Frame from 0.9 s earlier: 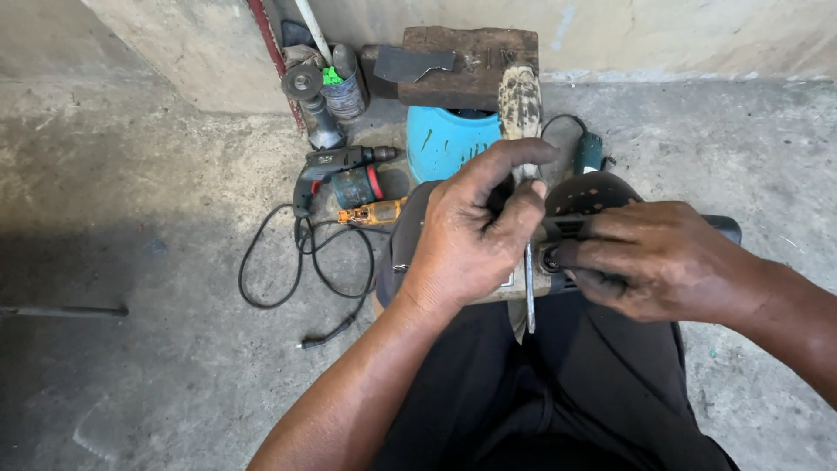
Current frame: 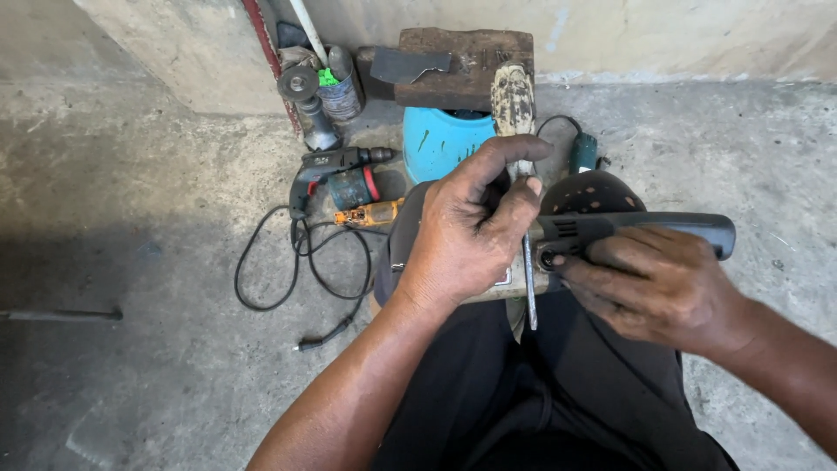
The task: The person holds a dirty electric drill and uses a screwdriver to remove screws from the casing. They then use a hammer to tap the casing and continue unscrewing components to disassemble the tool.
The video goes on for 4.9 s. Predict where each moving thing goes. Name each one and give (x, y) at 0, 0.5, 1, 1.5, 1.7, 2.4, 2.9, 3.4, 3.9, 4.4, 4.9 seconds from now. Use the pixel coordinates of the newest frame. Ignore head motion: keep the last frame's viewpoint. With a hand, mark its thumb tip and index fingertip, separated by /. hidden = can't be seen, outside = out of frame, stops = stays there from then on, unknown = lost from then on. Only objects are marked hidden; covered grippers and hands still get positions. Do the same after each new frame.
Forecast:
screwdriver with worn cream handle: (519, 164) (506, 155) (452, 149) (460, 165) (456, 178) (429, 162) (431, 161) (488, 157) (574, 168) (551, 178) (555, 185)
carbon brush with spring and brass tip: (549, 260) (549, 260) (549, 260) (549, 260) (549, 260) hidden hidden (570, 257) (627, 212) (601, 228) (609, 248)
left hand: (529, 185)/(548, 162) (518, 176)/(529, 147) (469, 163)/(367, 97) (490, 199)/(387, 120) (487, 206)/(379, 131) (450, 186)/(359, 128) (453, 187)/(365, 123) (501, 193)/(525, 167) (614, 230)/(618, 200) (589, 239)/(596, 206) (588, 249)/(598, 220)
right hand: (568, 275)/(564, 271) (548, 272)/(544, 269) (550, 283)/(547, 271) (566, 291)/(569, 273) (559, 291)/(553, 279) (561, 270)/(556, 268) (574, 294)/(562, 252) (600, 264)/(599, 247) (649, 215)/(650, 216) (683, 228)/(654, 218) (637, 252)/(622, 231)

